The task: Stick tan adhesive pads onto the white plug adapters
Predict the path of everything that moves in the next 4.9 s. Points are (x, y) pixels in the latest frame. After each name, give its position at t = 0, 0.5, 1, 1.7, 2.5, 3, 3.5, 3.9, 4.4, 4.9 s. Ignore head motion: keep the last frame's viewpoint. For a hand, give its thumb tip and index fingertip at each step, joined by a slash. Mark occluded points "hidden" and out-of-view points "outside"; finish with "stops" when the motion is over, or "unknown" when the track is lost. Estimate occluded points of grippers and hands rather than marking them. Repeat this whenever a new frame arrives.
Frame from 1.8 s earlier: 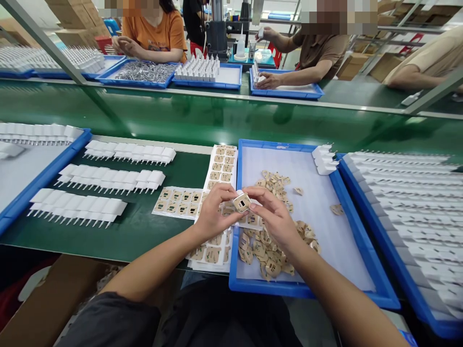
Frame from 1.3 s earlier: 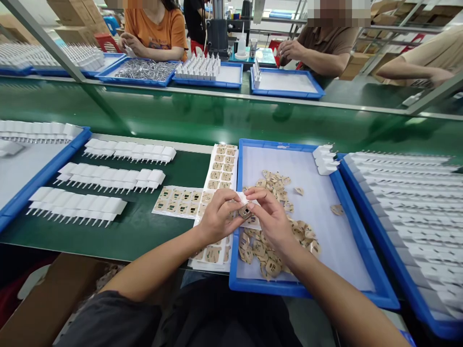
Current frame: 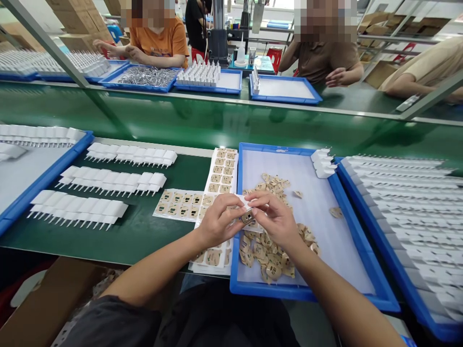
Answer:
white plug adapter: (245, 207) (245, 211) (245, 212) (242, 203) (136, 207) (133, 209) (129, 211) stops
white plug adapter: (326, 171) (326, 171) (326, 171) (326, 171) (326, 171) (326, 171) (326, 171) (326, 171) (326, 171) (335, 167)
strip of tan adhesive pads: (250, 225) (250, 225) (250, 225) (250, 225) (234, 214) (229, 216) (239, 220) (238, 229) (256, 218) (256, 218)
tan adhesive pad: hidden hidden hidden hidden hidden hidden hidden hidden (264, 209) (288, 199)
left hand: (244, 217)/(246, 211) (245, 218)/(244, 212) (245, 219)/(244, 213) (244, 216)/(241, 201) (146, 205)/(138, 195) (174, 201)/(171, 190) (237, 207)/(234, 196) (249, 207)/(244, 194) (270, 183)/(269, 177) (337, 174)/(336, 176)
right hand: (252, 211)/(248, 207) (252, 212)/(245, 207) (253, 211)/(245, 207) (253, 220)/(250, 215) (264, 198)/(265, 197) (251, 203)/(245, 196) (258, 204)/(253, 197) (252, 211)/(247, 205) (277, 209)/(272, 204) (295, 214)/(298, 207)

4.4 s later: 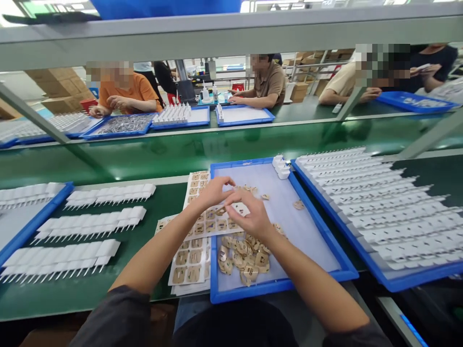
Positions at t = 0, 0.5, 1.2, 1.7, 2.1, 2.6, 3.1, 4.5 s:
white plug adapter: (284, 173) (288, 167) (218, 201) (218, 202) (218, 204) (220, 207) stops
tan adhesive pad: (221, 210) (231, 197) (212, 216) (216, 212) (223, 204) (223, 206) (222, 207) (221, 213)
left hand: (235, 191)/(234, 186) (289, 172)/(290, 174) (221, 213)/(215, 196) (218, 213)/(212, 198) (217, 214)/(215, 197) (220, 218)/(216, 202) (220, 218)/(216, 202) (220, 220)/(212, 213)
right hand: (229, 208)/(228, 205) (239, 208)/(238, 201) (218, 214)/(218, 212) (221, 209)/(224, 207) (228, 199)/(230, 197) (227, 200)/(230, 198) (226, 201)/(230, 200) (223, 209)/(223, 206)

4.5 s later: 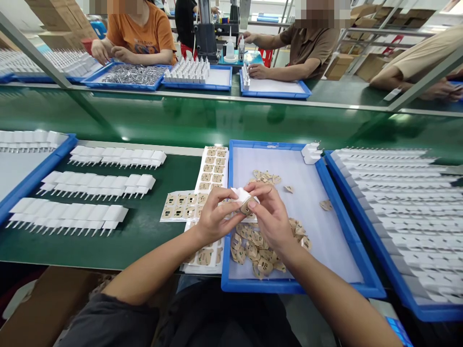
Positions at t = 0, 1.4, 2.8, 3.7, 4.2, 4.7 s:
white plug adapter: (243, 200) (222, 186) (131, 215) stops
white plug adapter: (313, 156) (313, 156) (313, 156) (313, 156) (322, 160) (249, 184)
tan adhesive pad: hidden hidden hidden (268, 202) (258, 204) (249, 206)
left hand: (243, 212)/(239, 206) (220, 195)/(217, 177) (234, 207)/(237, 192) (284, 164)/(283, 154) (325, 163)/(327, 156) (251, 196)/(247, 178)
right hand: (251, 203)/(249, 197) (288, 187)/(288, 185) (244, 206)/(239, 199) (276, 206)/(272, 202) (297, 196)/(294, 191) (262, 210)/(255, 206)

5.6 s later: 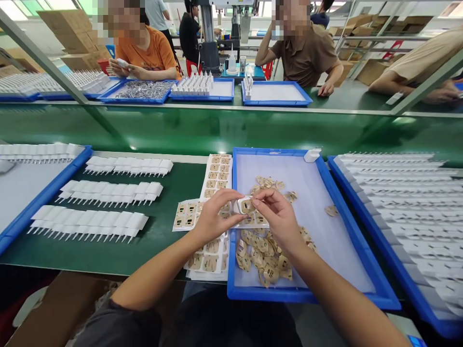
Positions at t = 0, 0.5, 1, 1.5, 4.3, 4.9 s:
white plug adapter: (242, 205) (243, 205) (243, 207) (240, 205) (9, 245) (15, 253)
strip of tan adhesive pads: (247, 220) (247, 220) (247, 220) (247, 220) (248, 211) (233, 217)
left hand: (245, 216)/(243, 198) (245, 216)/(243, 198) (244, 215)/(245, 200) (241, 213)/(236, 199) (24, 241)/outside (218, 210)/(221, 193)
right hand: (254, 201)/(256, 201) (252, 201)/(254, 201) (249, 204)/(252, 201) (246, 208)/(243, 198) (267, 194)/(269, 186) (250, 202)/(246, 197)

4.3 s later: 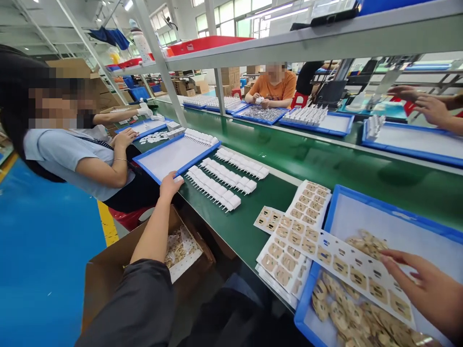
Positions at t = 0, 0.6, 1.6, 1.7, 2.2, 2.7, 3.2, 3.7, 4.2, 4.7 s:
white plug adapter: outside outside outside outside outside outside (352, 239) (362, 246) (364, 254) (365, 255)
strip of tan adhesive pads: (334, 260) (330, 254) (347, 258) (351, 257) (370, 266) stops
tan adhesive pad: hidden hidden (384, 251) (400, 255) (431, 272) (431, 271) (355, 261) (378, 262) (369, 258) (368, 258)
left hand: (181, 181)/(175, 172) (310, 236)/(315, 223) (333, 240)/(330, 231) (334, 231)/(331, 224) outside outside/(457, 214) (354, 257)/(346, 232) (354, 255)/(364, 236) (360, 262)/(375, 247) (360, 262)/(379, 249)
right hand: (376, 259)/(378, 253) (351, 253)/(343, 244) (407, 261)/(391, 252) (431, 266)/(410, 256) (442, 292)/(462, 286) (462, 287)/(438, 271) (372, 268)/(354, 260) (395, 266)/(382, 260) (392, 258)/(379, 255) (385, 259)/(376, 256)

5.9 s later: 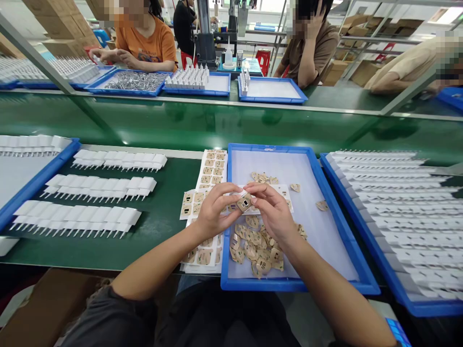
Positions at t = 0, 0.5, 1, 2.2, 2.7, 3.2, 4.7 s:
white plug adapter: (6, 246) (6, 246) (6, 246) (5, 242) outside outside hidden
white plug adapter: (243, 200) (237, 189) (228, 182) (3, 233) outside outside hidden
strip of tan adhesive pads: (252, 208) (252, 208) (252, 208) hidden (233, 198) (230, 201) (256, 196)
left hand: (241, 208)/(242, 199) (239, 200)/(233, 182) (233, 190)/(227, 174) (26, 239)/outside outside outside (234, 198)/(230, 179)
right hand: (251, 198)/(246, 192) (264, 204)/(259, 200) (253, 204)/(253, 206) unknown

